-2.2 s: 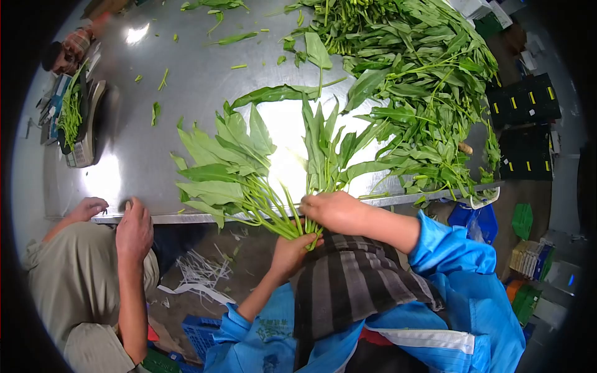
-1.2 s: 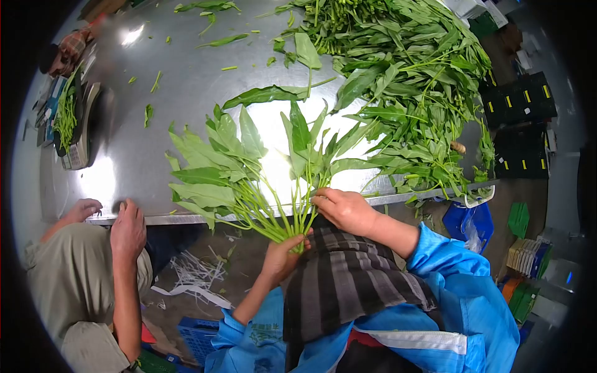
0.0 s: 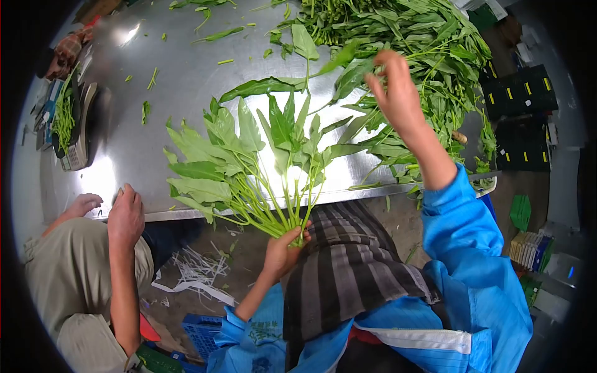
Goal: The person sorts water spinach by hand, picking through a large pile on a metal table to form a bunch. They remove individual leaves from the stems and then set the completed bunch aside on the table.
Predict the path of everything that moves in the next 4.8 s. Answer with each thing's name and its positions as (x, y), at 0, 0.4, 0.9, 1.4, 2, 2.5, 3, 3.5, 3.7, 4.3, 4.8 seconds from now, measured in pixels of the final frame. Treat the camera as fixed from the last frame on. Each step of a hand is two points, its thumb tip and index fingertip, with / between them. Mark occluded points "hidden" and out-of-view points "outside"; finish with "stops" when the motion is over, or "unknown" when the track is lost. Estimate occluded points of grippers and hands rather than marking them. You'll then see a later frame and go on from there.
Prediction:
bunch of water spinach: (266, 173) (266, 171) (257, 174) (277, 166) (254, 165) (239, 161) (136, 168) (64, 107) stops
curved knife with wooden handle: (458, 137) (458, 137) (458, 137) (458, 137) (458, 137) (458, 137) (458, 137) (457, 136) (462, 132) (483, 138) (495, 142)
handful of loose leaf scraps: (410, 151) (410, 151) (410, 151) (410, 151) (410, 151) (410, 151) (410, 151) (410, 151) (410, 151) (500, 122) (513, 132)
left hand: (297, 229)/(302, 222) (299, 228)/(302, 220) (295, 232)/(299, 224) (314, 243)/(308, 226) (270, 215)/(285, 208) (260, 228)/(265, 225) (141, 222)/(131, 228) (231, 132)/(208, 133) (297, 95)/(270, 88) (482, 144)/(475, 133) (449, 84)/(445, 75)
right hand: (370, 80)/(375, 63) (328, 194)/(316, 189) (378, 116)/(380, 104) (262, 183)/(260, 190) (300, 201)/(301, 195) (301, 198)/(304, 194) (358, 184)/(356, 176) (458, 140)/(458, 130) (467, 141)/(468, 136) (446, 155)/(443, 152) (498, 145)/(499, 143)

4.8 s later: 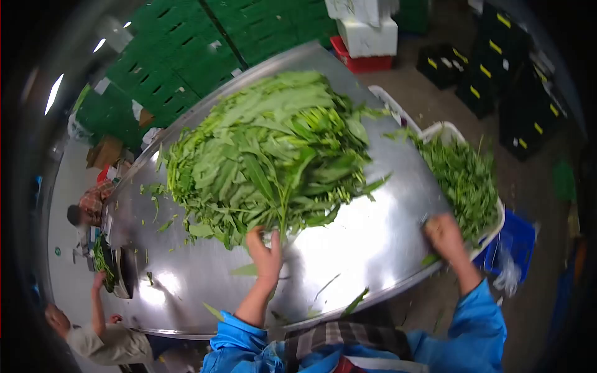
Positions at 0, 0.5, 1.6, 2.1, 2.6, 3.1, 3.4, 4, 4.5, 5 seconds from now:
bunch of water spinach: hidden hidden hidden hidden hidden (231, 178) (230, 184) (212, 198) (163, 331) (166, 318)
curved knife with wooden handle: (426, 224) (354, 285) stops
left hand: (273, 233)/(263, 227) (296, 277)/(296, 260) (253, 315)/(247, 308) (256, 310)/(252, 308) (263, 318)/(265, 316) (251, 314)/(247, 312) (254, 315)/(251, 311) (253, 318)/(244, 309) (201, 352)/(167, 306) (179, 321)/(171, 307)
right hand: (430, 227)/(435, 219) (246, 161)/(238, 146) (215, 136)/(204, 130) (186, 159)/(170, 156) (207, 128)/(197, 126) (244, 175)/(213, 162) (249, 175)/(216, 171) (220, 200)/(198, 189) (165, 350)/(137, 327) (304, 258)/(303, 244)

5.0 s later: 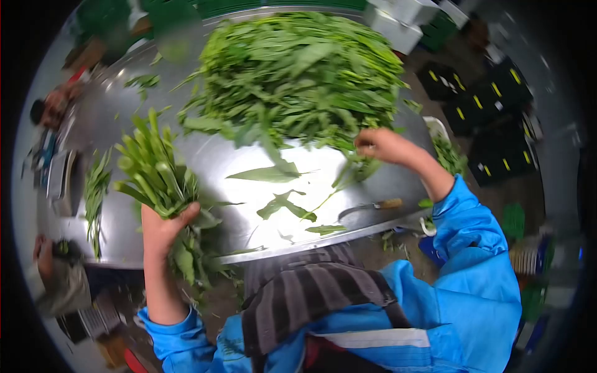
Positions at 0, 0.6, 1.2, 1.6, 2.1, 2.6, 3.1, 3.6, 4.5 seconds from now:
bunch of water spinach: (170, 200) (208, 218) (210, 214) (219, 213) (195, 185) (226, 182) (228, 226) (204, 242) (216, 255)
curved knife with wooden handle: (373, 206) (365, 204) (261, 177) (268, 180) (318, 175) stops
left hand: (197, 204)/(184, 182) (243, 202)/(236, 185) (252, 200)/(246, 193) (254, 209)/(243, 191) (174, 131)/(178, 129) (206, 186)/(217, 172) (223, 253)/(233, 248) (188, 267)/(172, 232) (233, 295)/(219, 276)
right hand: (362, 155)/(358, 144) (376, 209)/(375, 196) (267, 188)/(270, 182) (273, 186)/(274, 180) (231, 216)/(232, 130) (232, 148)/(218, 145) (235, 202)/(241, 206) (293, 151)/(292, 147) (232, 205)/(224, 190)

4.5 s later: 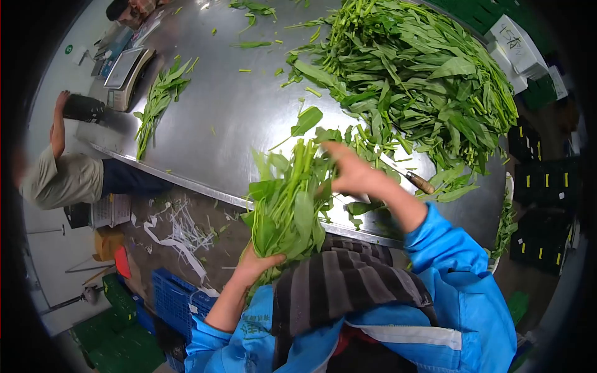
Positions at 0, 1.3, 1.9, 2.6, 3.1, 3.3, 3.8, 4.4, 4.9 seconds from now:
bunch of water spinach: (285, 210) (287, 218) (297, 223) (245, 203) (214, 205) (192, 201) (198, 172) (239, 155) (281, 241)
left hand: (285, 258)/(276, 232) (273, 273)/(273, 242) (259, 268)/(273, 237) (204, 229)/(234, 220) (175, 216)/(203, 228) (161, 218)/(188, 227) (138, 180)/(167, 161) (177, 184)/(190, 139) (266, 271)/(272, 259)
right hand: (328, 169)/(325, 150) (378, 121)/(379, 120) (386, 134)/(387, 118) (355, 137)/(352, 144) (273, 181)/(261, 164) (330, 126)/(328, 112) (362, 107)/(351, 103) (323, 176)/(267, 215) (357, 202)/(356, 214)

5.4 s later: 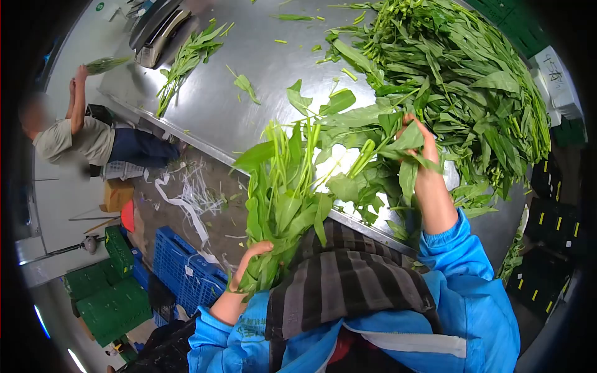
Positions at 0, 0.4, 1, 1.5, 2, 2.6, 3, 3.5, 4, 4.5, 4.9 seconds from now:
bunch of water spinach: (278, 210) (269, 220) (274, 210) (278, 211) (280, 224) (282, 229) (279, 233) (280, 251) (268, 241) (261, 239) (255, 237)
left hand: (260, 256)/(275, 237) (257, 248)/(270, 241) (275, 251)/(271, 230) (273, 260)/(267, 228) (272, 271)/(272, 242) (273, 267)/(273, 236) (259, 280)/(263, 250) (236, 300)/(247, 265) (242, 295)/(241, 249) unknown
right hand: (413, 113)/(405, 117) (369, 167)/(374, 161) (363, 163)/(361, 157) (311, 189)/(300, 173) (395, 112)/(386, 110) (380, 107)/(375, 100) (364, 123)/(353, 112) (329, 187)/(313, 186) (323, 186)/(318, 192) (344, 201)/(345, 202) (343, 216)/(347, 218)

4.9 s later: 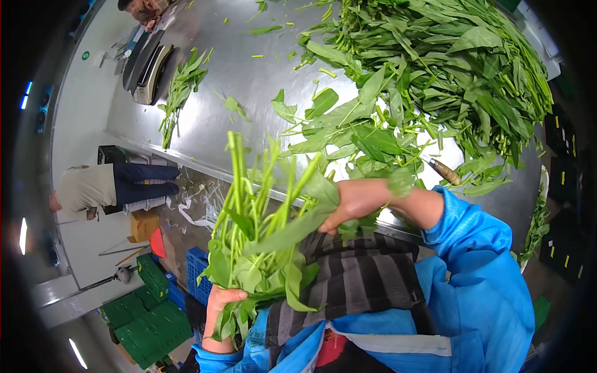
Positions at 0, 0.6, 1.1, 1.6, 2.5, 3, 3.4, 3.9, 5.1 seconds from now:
bunch of water spinach: (257, 247) (284, 282) (277, 296) (266, 305) (250, 304) (253, 299) (255, 290) (246, 284) (225, 290)
left hand: (243, 298)/(238, 260) (242, 325)/(253, 306) (239, 345)/(248, 336) (254, 336)/(228, 315) (238, 335)/(257, 332) (245, 336)/(255, 332) (241, 331)/(256, 328) (219, 318)/(249, 311) (191, 320)/(212, 310)
right hand: (327, 218)/(334, 219) (326, 146)/(312, 123) (359, 235)/(357, 218) (364, 179)/(357, 170) (325, 168)/(329, 168) (290, 226)/(274, 219) (296, 192)/(288, 200) (298, 181)/(292, 190) (324, 145)/(326, 133)

